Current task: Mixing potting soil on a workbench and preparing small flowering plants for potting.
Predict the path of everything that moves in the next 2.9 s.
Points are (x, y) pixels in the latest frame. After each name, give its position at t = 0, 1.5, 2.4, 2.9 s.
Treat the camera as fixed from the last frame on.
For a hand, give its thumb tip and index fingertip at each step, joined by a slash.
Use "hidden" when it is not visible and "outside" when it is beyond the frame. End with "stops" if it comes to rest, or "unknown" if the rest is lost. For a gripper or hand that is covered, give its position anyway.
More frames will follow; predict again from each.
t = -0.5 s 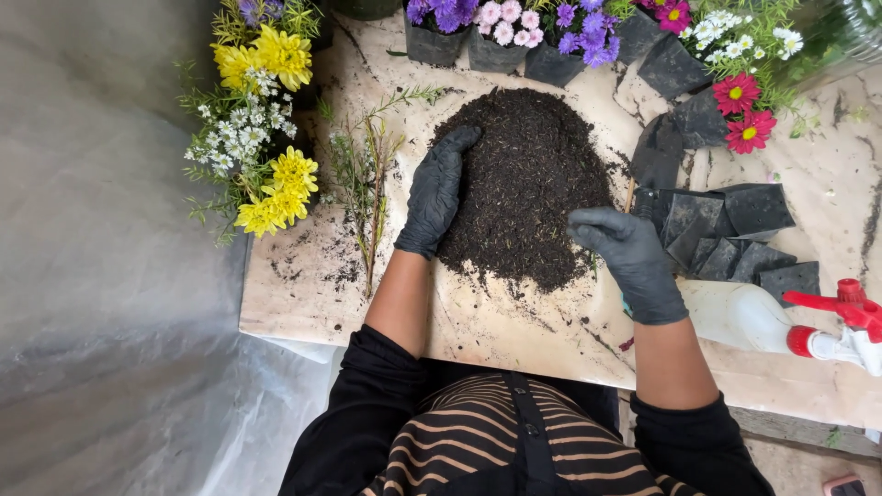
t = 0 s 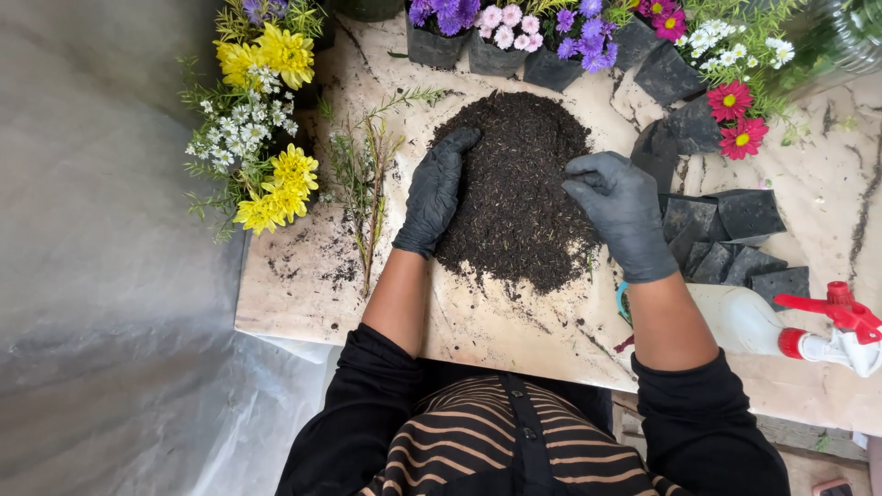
right hand: (567, 186)/(567, 164) (543, 252)/(543, 226) (552, 233)/(553, 216) (554, 244)/(554, 229)

